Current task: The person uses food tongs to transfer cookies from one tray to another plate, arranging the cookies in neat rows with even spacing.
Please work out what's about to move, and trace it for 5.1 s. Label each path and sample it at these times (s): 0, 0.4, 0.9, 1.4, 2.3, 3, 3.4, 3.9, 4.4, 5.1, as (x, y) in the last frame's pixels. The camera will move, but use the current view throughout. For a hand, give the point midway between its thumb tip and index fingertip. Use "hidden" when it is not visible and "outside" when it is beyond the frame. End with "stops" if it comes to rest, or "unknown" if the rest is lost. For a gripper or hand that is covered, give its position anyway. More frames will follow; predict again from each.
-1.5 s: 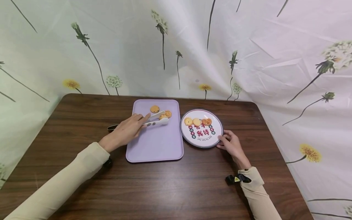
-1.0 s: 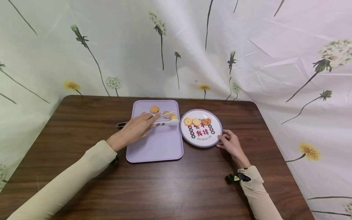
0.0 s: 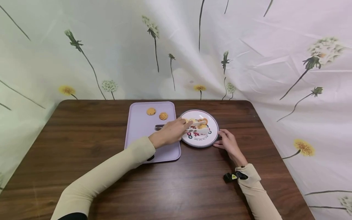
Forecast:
white-tipped food tongs: (184, 127) (189, 129) (187, 128) (167, 117) (143, 122) (144, 122) (144, 122) (142, 120) (156, 120) (175, 129)
golden swirl cookie: (163, 116) (163, 116) (163, 116) (163, 116) (163, 116) (163, 116) (162, 114) (162, 113) (177, 114) (194, 127)
left hand: (183, 127) (189, 128) (186, 125) (166, 112) (143, 117) (144, 119) (143, 119) (142, 117) (155, 118) (174, 127)

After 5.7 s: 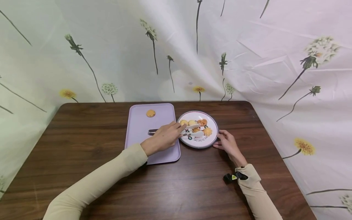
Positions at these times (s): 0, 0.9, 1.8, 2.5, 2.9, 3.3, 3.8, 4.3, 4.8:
white-tipped food tongs: (178, 131) (166, 124) (133, 118) (133, 120) (133, 120) (132, 120) (141, 121) (157, 126) (166, 131)
round cookie with dark chips: (151, 113) (151, 113) (151, 113) (149, 111) (149, 112) (149, 111) (162, 114) (178, 123) (186, 129)
left hand: (178, 130) (165, 121) (132, 113) (131, 116) (131, 117) (131, 117) (141, 118) (157, 124) (165, 130)

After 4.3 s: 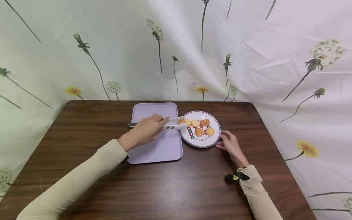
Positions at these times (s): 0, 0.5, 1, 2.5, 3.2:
white-tipped food tongs: (161, 125) (169, 129) (169, 130) (120, 122) (107, 134)
round cookie with dark chips: (181, 122) (189, 129) (187, 129) (189, 131) (189, 131)
left hand: (160, 123) (168, 129) (169, 129) (117, 116) (102, 129)

